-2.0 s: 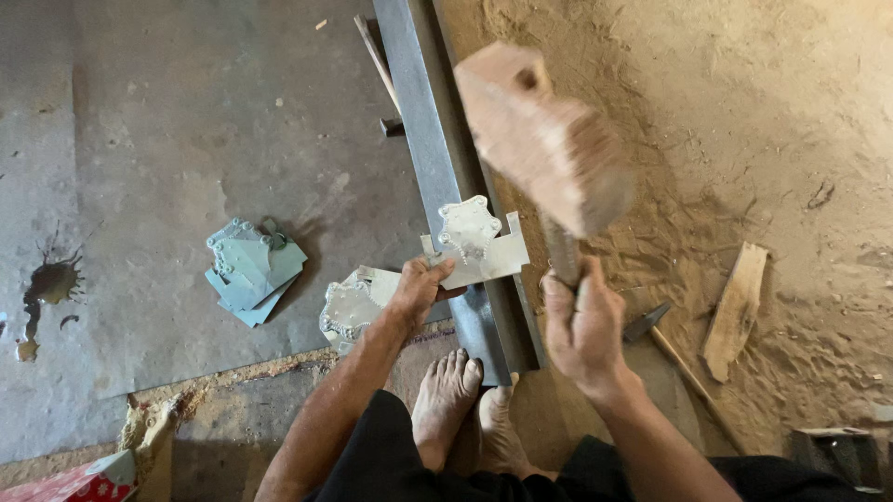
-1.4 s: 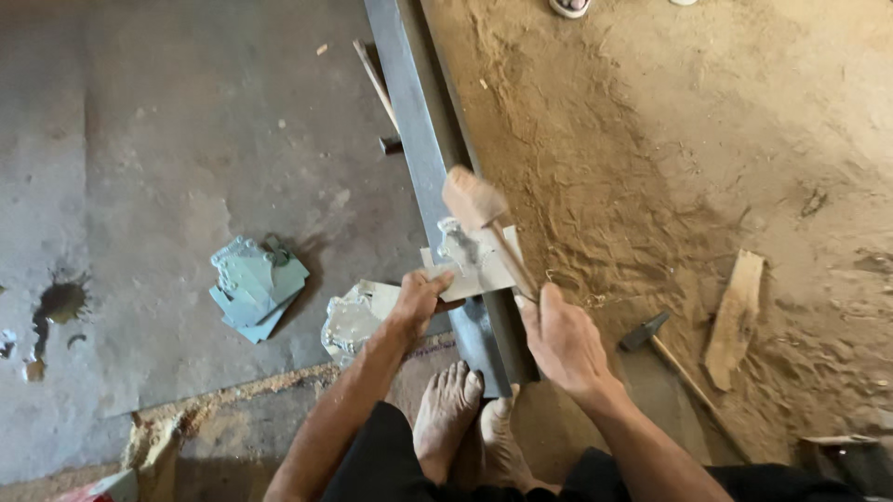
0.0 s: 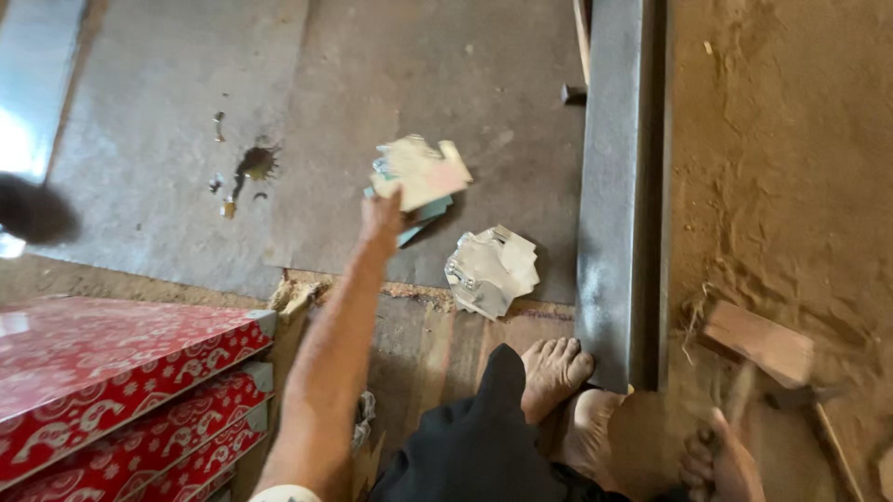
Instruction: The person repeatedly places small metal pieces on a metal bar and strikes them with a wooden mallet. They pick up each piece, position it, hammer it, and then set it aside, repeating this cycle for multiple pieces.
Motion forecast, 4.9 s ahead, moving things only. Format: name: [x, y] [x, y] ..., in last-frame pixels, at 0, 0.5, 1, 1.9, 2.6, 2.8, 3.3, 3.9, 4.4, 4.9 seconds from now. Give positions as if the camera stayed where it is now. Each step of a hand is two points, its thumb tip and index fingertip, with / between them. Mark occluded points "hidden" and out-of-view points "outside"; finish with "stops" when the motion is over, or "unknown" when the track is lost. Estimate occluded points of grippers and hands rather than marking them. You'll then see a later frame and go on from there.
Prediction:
wooden mallet: [758, 346] [737, 342] [762, 337] [762, 337] [762, 337] [745, 339] [735, 253] [792, 246] [818, 102] [708, 106]
embossed metal plate: [421, 173] [400, 184] stops
embossed metal plate: [491, 271] [494, 267] [545, 278] [658, 233] [654, 206] [648, 209] stops
left hand: [402, 177]/[408, 178] [474, 273]/[452, 256] [511, 264]/[510, 251] [600, 225]/[608, 234] [611, 212]/[615, 211] stops
right hand: [714, 407]/[704, 429] [705, 420]/[691, 438] [690, 370]/[711, 345] [671, 296]/[698, 246] [717, 350]/[737, 364] [679, 421]/[703, 433] [719, 376]/[729, 393] [738, 351]/[749, 353] [766, 268]/[771, 294] [702, 251]/[709, 267]

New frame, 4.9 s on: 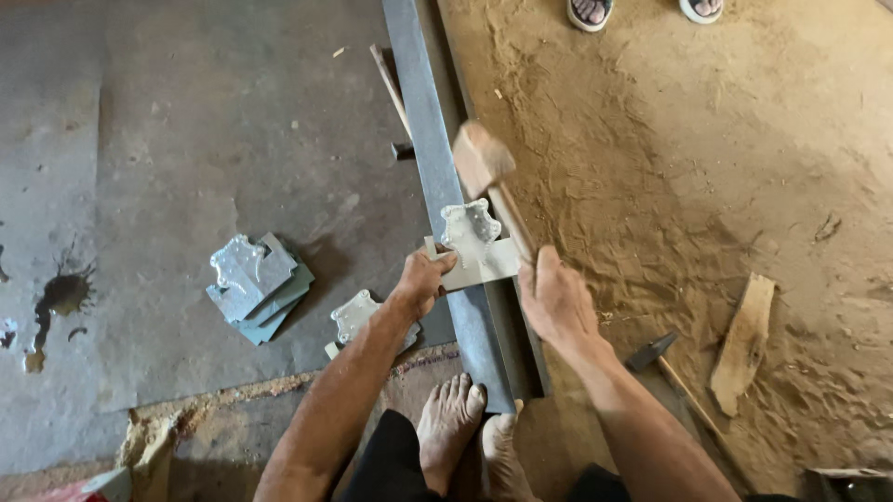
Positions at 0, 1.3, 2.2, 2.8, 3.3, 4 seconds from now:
wooden mallet: [483, 160] [612, 311] [591, 227] [619, 135] [582, 244] [572, 270]
embossed metal plate: [473, 247] [288, 259] [269, 278] stops
embossed metal plate: [364, 322] [364, 322] [436, 313] [480, 223] [473, 231] [472, 232]
left hand: [456, 253]/[458, 251] [266, 260]/[268, 259] [428, 287]/[422, 281] [454, 231]/[461, 235] [452, 237]/[462, 241] [454, 243]/[460, 243]
right hand: [526, 270]/[536, 281] [604, 383]/[601, 398] [548, 350]/[562, 343] [550, 257]/[569, 257] [588, 358]/[590, 377] [592, 383]/[590, 400]

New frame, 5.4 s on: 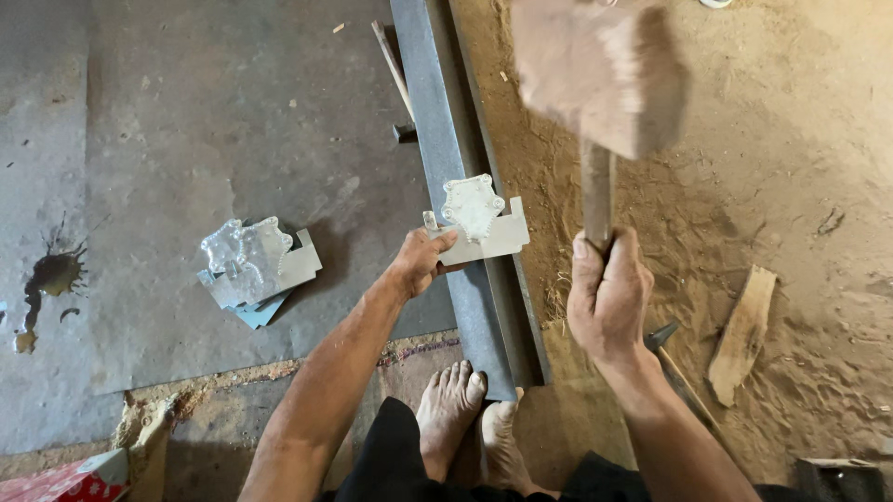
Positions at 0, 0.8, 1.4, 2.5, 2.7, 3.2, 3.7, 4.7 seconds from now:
wooden mallet: [597, 77] [525, 145] [586, 275] stops
embossed metal plate: [477, 223] [476, 221] [495, 239] [463, 259] [435, 284] [394, 318] [408, 307] [370, 312]
left hand: [454, 233]/[464, 235] [454, 232]/[462, 235] [468, 242]/[479, 245] [485, 296]/[460, 220] [452, 275]/[414, 227] [414, 322]/[390, 271] [413, 314]/[388, 269] [365, 315]/[326, 289]
right hand: [585, 248]/[586, 256] [542, 274]/[560, 280] [557, 329]/[567, 297] [494, 275]/[493, 271] [455, 305]/[453, 292] [422, 330]/[421, 305] [410, 340]/[430, 303] [401, 309]/[406, 304]

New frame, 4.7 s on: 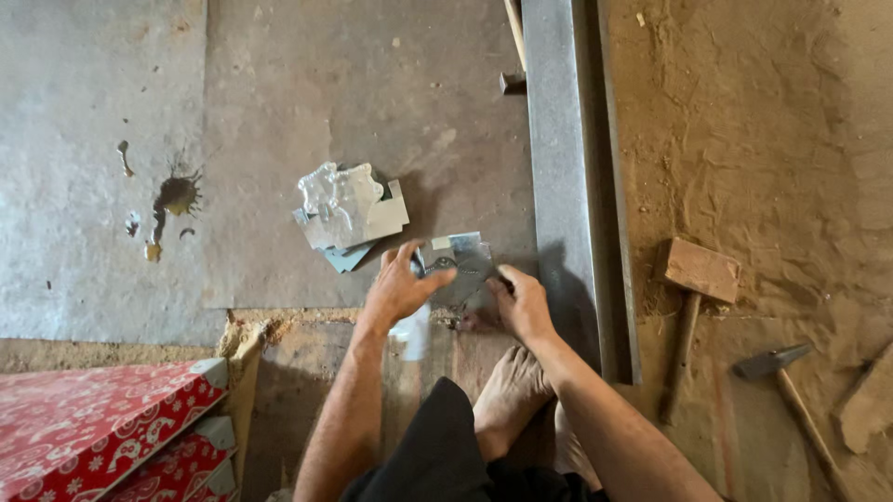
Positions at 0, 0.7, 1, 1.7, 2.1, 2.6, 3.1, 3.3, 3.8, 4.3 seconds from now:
wooden mallet: [702, 272] [702, 272] [702, 272] [702, 272] [702, 272] [702, 272] [694, 278] [654, 294] [738, 359] [693, 268]
embossed metal plate: [455, 276] [440, 277] [439, 271] [469, 274] [566, 249] [568, 245] [568, 259] [570, 252] [569, 256] [566, 259]
left hand: [451, 279]/[413, 246] [409, 279]/[412, 283] [403, 276]/[406, 275] [430, 245]/[404, 243] [555, 269]/[538, 206] [588, 295]/[577, 205] [589, 301]/[566, 211] stops
right hand: [488, 279]/[493, 274] [479, 276]/[488, 258] [466, 275]/[483, 251] [508, 269]/[512, 272] [600, 263]/[601, 261] [603, 261]/[603, 263] [698, 370]/[716, 365] [664, 401]/[666, 411] [698, 405]/[711, 408] [690, 381]/[685, 392]

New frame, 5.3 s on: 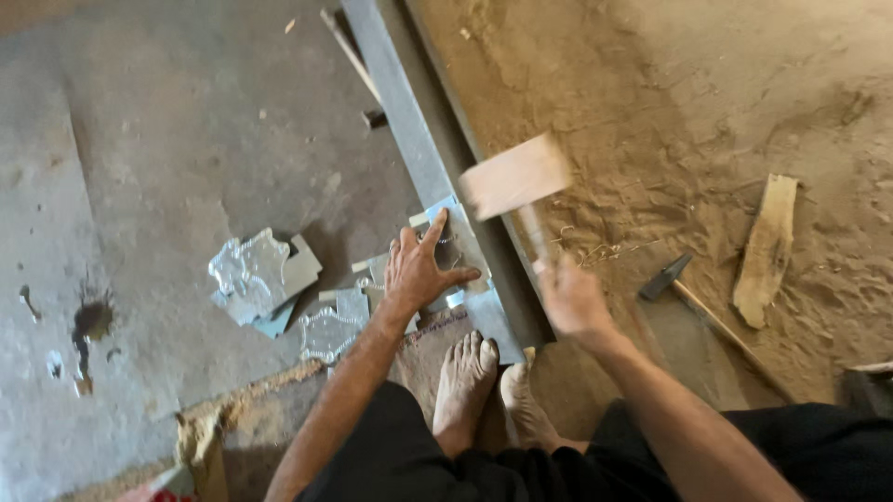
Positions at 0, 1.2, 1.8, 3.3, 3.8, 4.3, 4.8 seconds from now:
wooden mallet: [516, 179] [534, 197] [516, 191] [573, 126] [549, 150] [594, 176] [680, 185]
embossed metal plate: [453, 252] [460, 249] [454, 240] [450, 232] stops
left hand: [480, 280]/[443, 211] [477, 279]/[442, 208] [473, 265]/[435, 197] [469, 254]/[432, 190] stops
right hand: [541, 268]/[555, 267] [558, 272]/[558, 276] [541, 273]/[544, 278] [555, 245]/[555, 251] [539, 236]/[552, 242] [587, 282]/[594, 298] [597, 264]/[584, 275]

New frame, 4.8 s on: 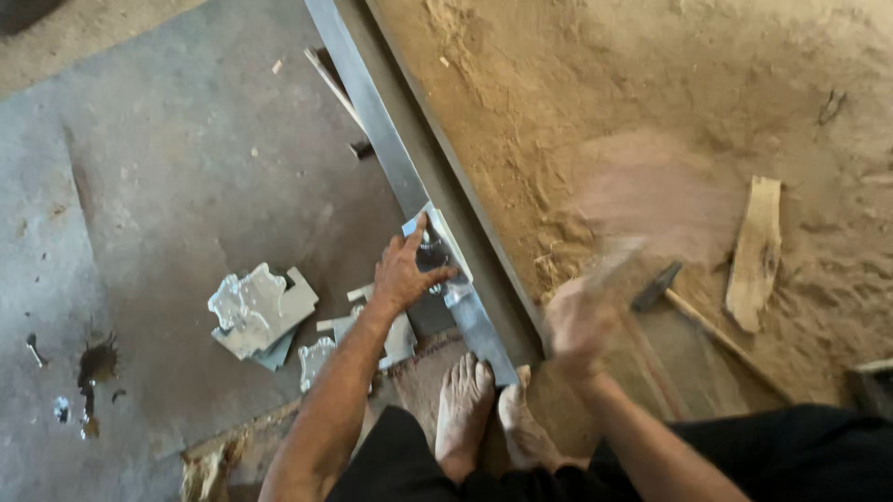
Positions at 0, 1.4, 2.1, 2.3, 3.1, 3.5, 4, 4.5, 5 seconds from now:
wooden mallet: [653, 202] [608, 173] [588, 255] [576, 271] [568, 271] stops
embossed metal plate: [438, 254] [433, 260] [359, 280] [228, 368] [257, 417] stops
embossed metal plate: [324, 354] [324, 354] [324, 354] [324, 354] [357, 331] [375, 325] [427, 312] [420, 293] [428, 266]
left hand: [455, 278]/[422, 216] [451, 280]/[418, 217] [340, 302]/[310, 275] [240, 384]/[230, 378] [370, 341]/[325, 331] [365, 349]/[365, 319] [405, 320]/[413, 303] [402, 312]/[405, 284] [455, 285]/[426, 227]
right hand: [579, 283]/[568, 294] [573, 281]/[566, 296] [587, 335]/[589, 354] [581, 336]/[595, 343] [403, 346]/[408, 332] [441, 307]/[441, 289] [491, 341]/[489, 292] [491, 301]/[489, 290] [480, 286]/[476, 280]

